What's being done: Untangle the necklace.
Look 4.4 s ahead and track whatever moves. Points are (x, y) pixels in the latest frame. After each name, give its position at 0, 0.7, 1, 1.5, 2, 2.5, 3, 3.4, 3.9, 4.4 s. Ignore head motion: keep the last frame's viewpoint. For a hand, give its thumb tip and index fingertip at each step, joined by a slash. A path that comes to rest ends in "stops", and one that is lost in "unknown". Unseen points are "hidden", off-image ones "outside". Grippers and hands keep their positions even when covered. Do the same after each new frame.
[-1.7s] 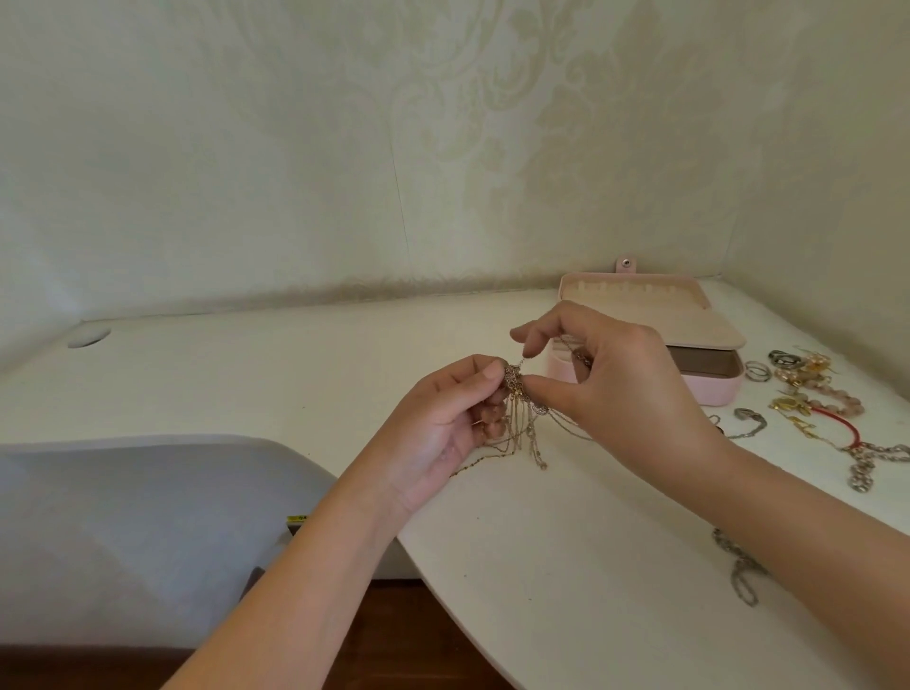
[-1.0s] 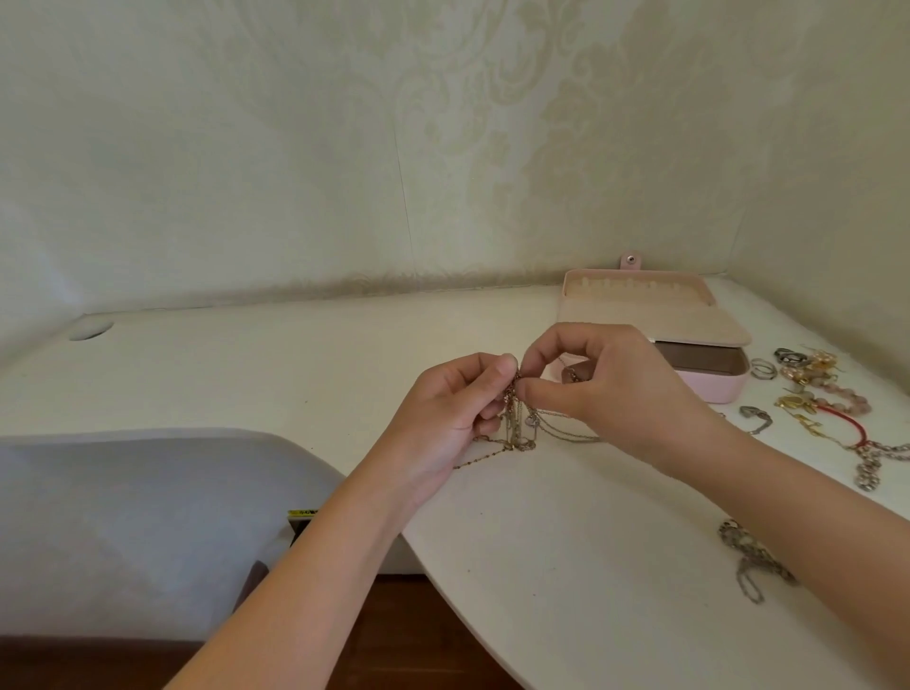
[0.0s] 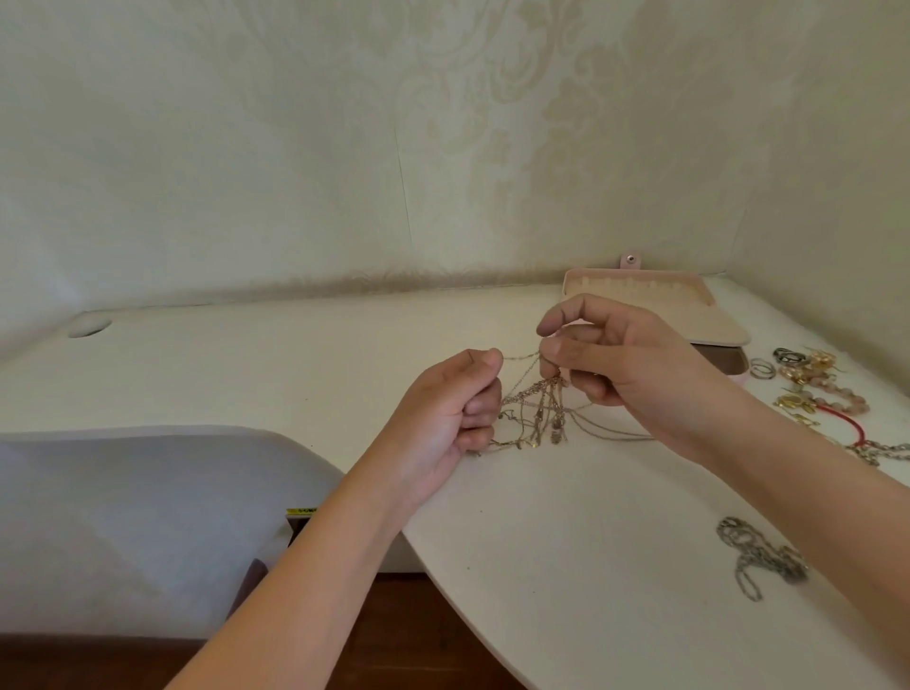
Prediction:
tangled thin necklaces with pendants: (540, 405) (547, 380) (544, 396) (548, 394) (511, 389) (460, 317) (467, 417) (477, 426) (477, 417) (482, 427)
left hand: (500, 351)/(477, 383) (456, 336)/(457, 367) (427, 325)/(474, 311) (473, 353)/(471, 366) (440, 377)/(420, 389) (334, 267)/(312, 325) (398, 354)/(344, 364) (402, 396)/(381, 388) (467, 435)/(474, 424) (488, 441)/(490, 438)
right hand: (537, 346)/(537, 336) (569, 325)/(571, 338) (570, 315)/(571, 342) (640, 273)/(575, 256) (691, 244)/(637, 207) (713, 218)/(667, 178) (648, 343)/(635, 364) (621, 402)/(666, 411) (485, 424)/(478, 426) (482, 423)/(483, 430)

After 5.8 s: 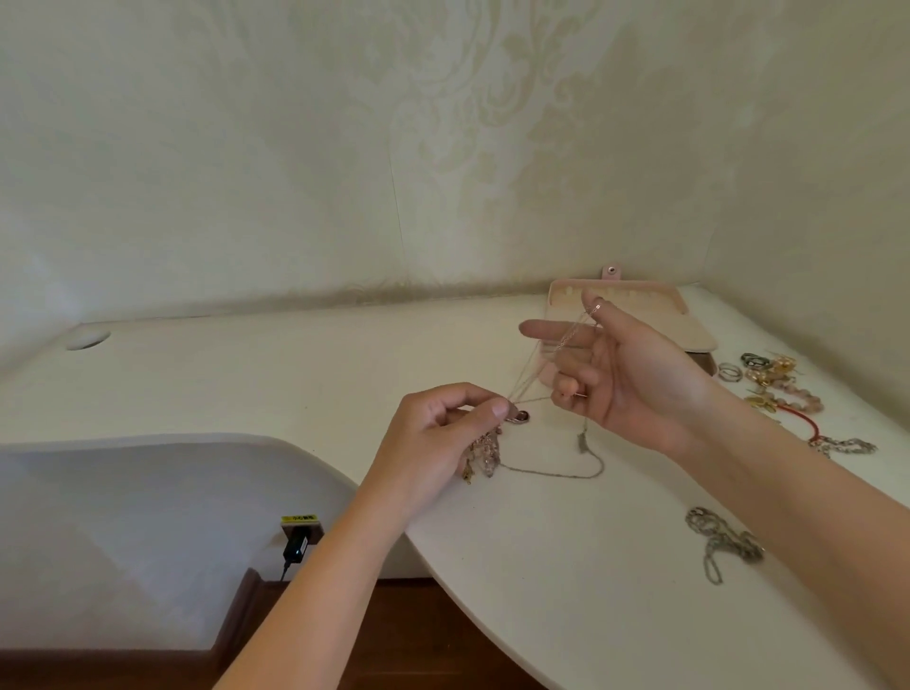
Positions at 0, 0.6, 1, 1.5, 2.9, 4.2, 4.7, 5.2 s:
tangled thin necklaces with pendants: (488, 444) (472, 414) (468, 407) (470, 411) (464, 451) (481, 433) stops
left hand: (507, 397)/(515, 413) (452, 370)/(454, 384) (440, 353)/(438, 372) (446, 352)/(446, 372) (477, 365)/(476, 389) (453, 358)/(454, 391) (426, 351)/(438, 388) (434, 352)/(453, 381)
right hand: (574, 288)/(514, 333) (580, 288)/(530, 353) (565, 302)/(512, 386) (570, 307)/(535, 380) (470, 424)/(495, 426) (495, 405)/(501, 408) (520, 427)/(504, 433) (502, 405)/(499, 398)

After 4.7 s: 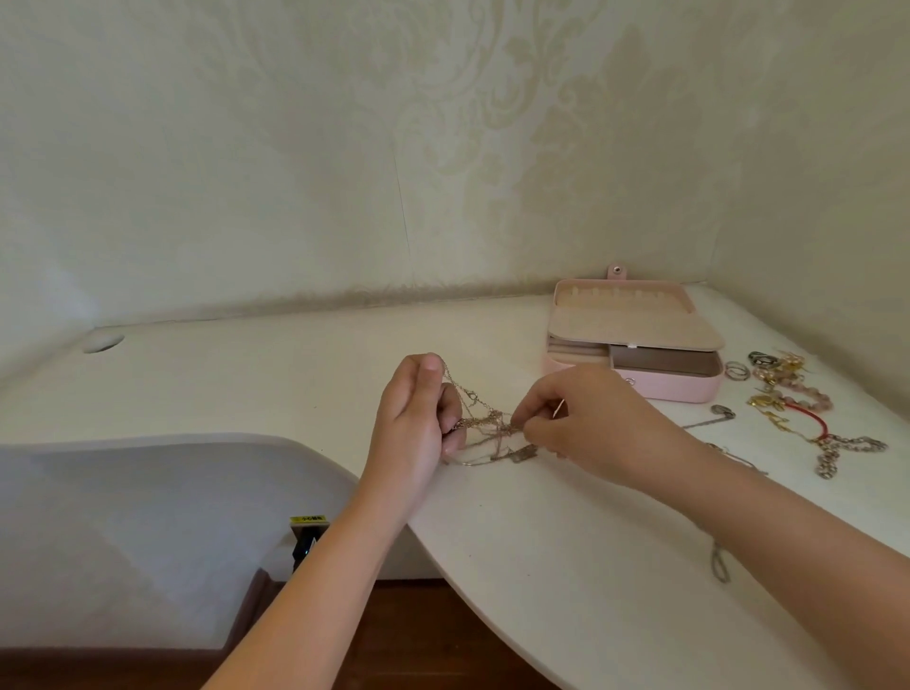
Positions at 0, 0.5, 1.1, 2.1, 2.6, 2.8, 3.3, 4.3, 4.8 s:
tangled thin necklaces with pendants: (485, 430) (486, 432) (524, 432) (531, 438) (446, 412) (506, 443) (495, 430) (520, 452) (512, 450)
left hand: (431, 350)/(444, 387) (440, 352)/(458, 380) (393, 347)/(406, 360) (382, 339)/(399, 331) (396, 339)/(416, 347) (370, 357)/(370, 367) (454, 415)/(430, 371) (463, 497)/(471, 421) (451, 408)/(462, 375)
right hand: (525, 426)/(510, 432) (507, 404)/(504, 397) (545, 341)/(570, 377) (562, 414)/(531, 432) (467, 464)/(436, 460) (506, 418)/(476, 422) (514, 420)/(503, 424) (564, 470)/(589, 472) (525, 444)/(530, 440)

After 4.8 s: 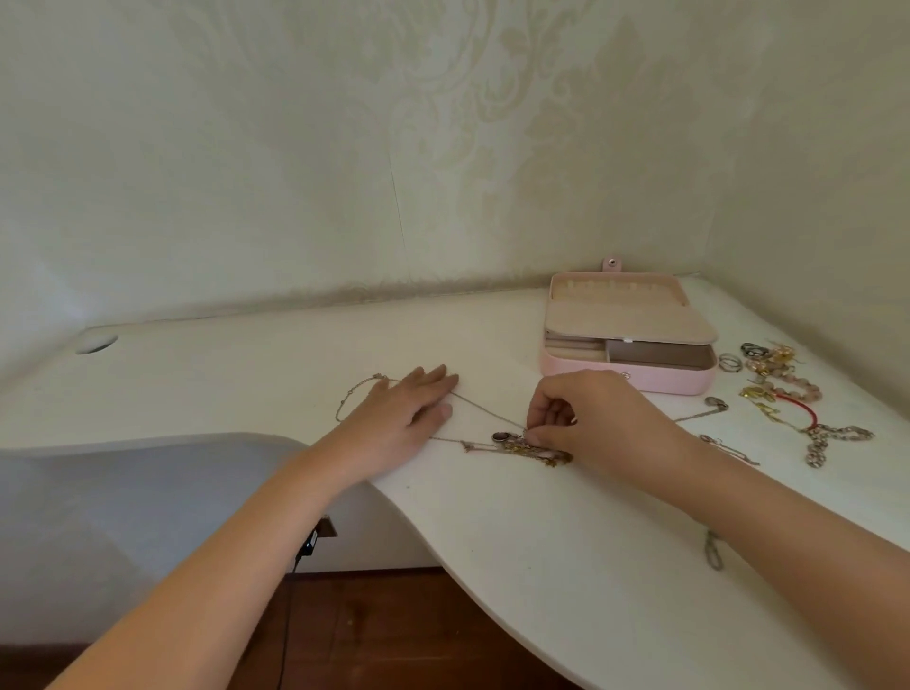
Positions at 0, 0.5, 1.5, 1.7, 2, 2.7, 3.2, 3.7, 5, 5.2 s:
tangled thin necklaces with pendants: (512, 445) (493, 393) (490, 424) (494, 437) (492, 425) (478, 425) (474, 423) (492, 420) (483, 414) (482, 419)
left hand: (451, 405)/(461, 371) (431, 394)/(386, 350) (413, 437)/(376, 358) (421, 437)/(376, 358) (413, 442)/(377, 359) stops
right hand: (524, 439)/(529, 435) (516, 444)/(506, 387) (559, 430)/(539, 444) (550, 449)/(557, 466) (550, 392)/(593, 413) (494, 419)/(492, 423) (477, 416)/(490, 415) (605, 358)/(627, 373) (494, 386)/(492, 403) (502, 368)/(526, 388)

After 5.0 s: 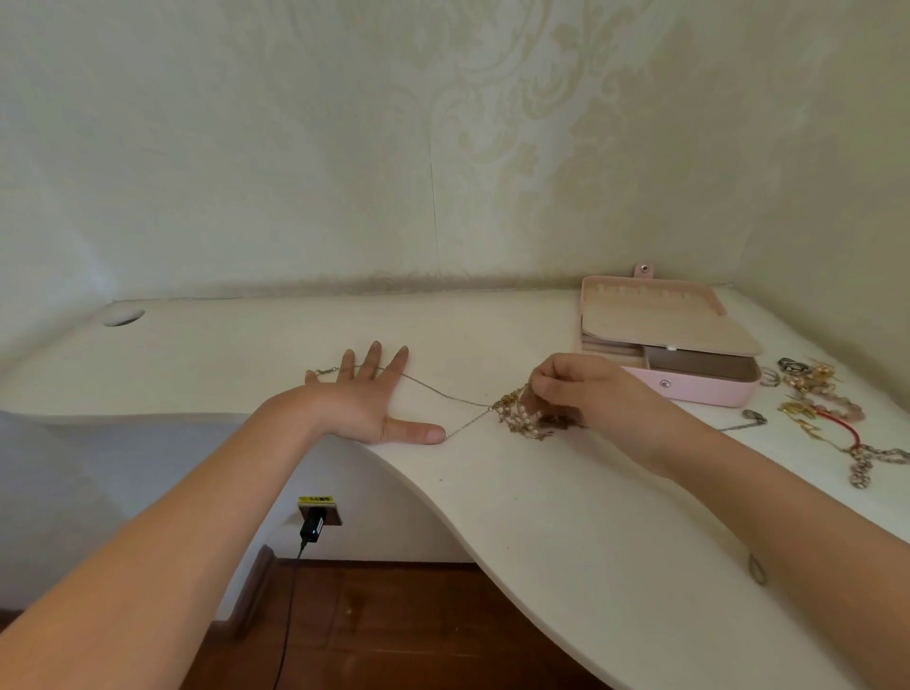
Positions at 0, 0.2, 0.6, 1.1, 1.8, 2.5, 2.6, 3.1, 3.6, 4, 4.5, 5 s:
tangled thin necklaces with pendants: (516, 411) (515, 416) (537, 436) (532, 398) (511, 396) (533, 398) (548, 407) (546, 403) (526, 396) (486, 379) (470, 372) (453, 392)
gold necklace with pearl beads: hidden hidden hidden hidden hidden (547, 401) (567, 406) (606, 301) (748, 250) (710, 355) (653, 421) (590, 501)
left hand: (442, 438)/(406, 350) (440, 438)/(405, 350) (442, 439)/(406, 351) (443, 385)/(396, 342) (480, 378)/(446, 345) (481, 384)/(447, 345) (490, 389)/(448, 346) (487, 391)/(449, 346) (474, 401)/(452, 352) (378, 364)/(372, 331) (347, 342)/(354, 316) (339, 332)/(342, 311)
right hand: (531, 384)/(529, 401) (541, 366)/(567, 388) (582, 413)/(613, 439) (539, 439)/(558, 348) (551, 391)/(516, 388) (578, 391)/(568, 396) (597, 404)/(595, 404) (635, 297)/(652, 310) (823, 218)/(819, 217) (775, 323)/(810, 360) (685, 472)/(706, 391) (631, 574)/(590, 449)

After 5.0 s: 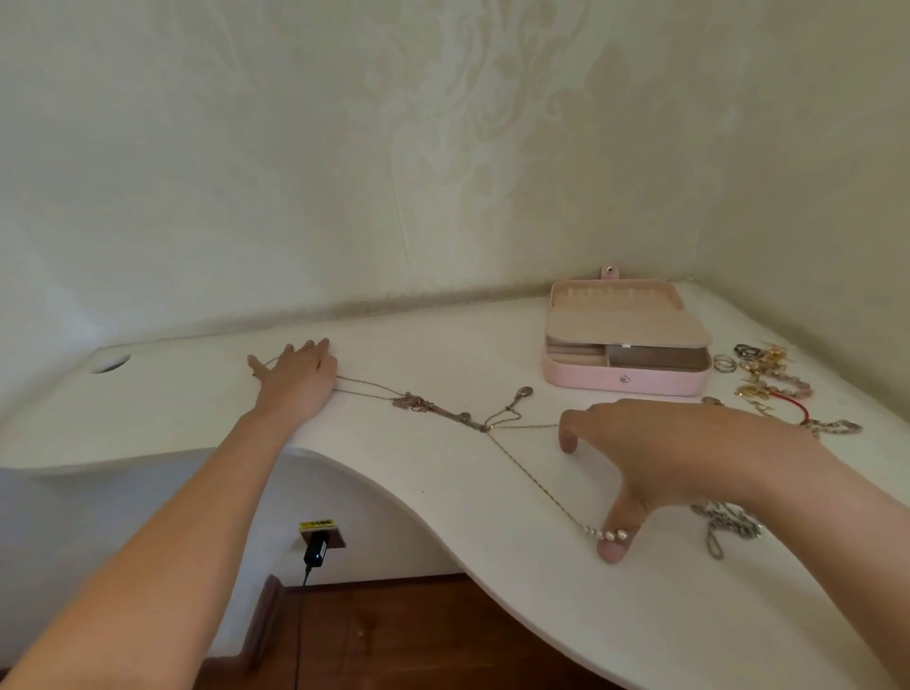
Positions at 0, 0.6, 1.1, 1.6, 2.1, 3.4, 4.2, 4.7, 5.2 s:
tangled thin necklaces with pendants: (431, 407) (458, 417) (466, 411) (464, 410) (458, 411) (447, 414) (369, 383) stops
gold necklace with pearl beads: (560, 498) (571, 513) (560, 492) (556, 483) (556, 481) (560, 451) (614, 475) (539, 412) (505, 346)
left hand: (320, 359)/(322, 338) (483, 422)/(484, 419) (458, 397)/(463, 403) (457, 391)/(464, 406) (449, 392)/(449, 401) (428, 392)/(433, 377) (429, 390)/(424, 361) (452, 390)/(438, 354) (437, 390)/(431, 362)
right hand: (599, 562)/(558, 449) (530, 424)/(537, 426) (470, 402)/(470, 401) (468, 397)/(467, 409) (461, 399)/(464, 418) (540, 373)/(523, 376) (581, 378)/(562, 380) (514, 309)/(505, 317) (471, 316)/(466, 312)

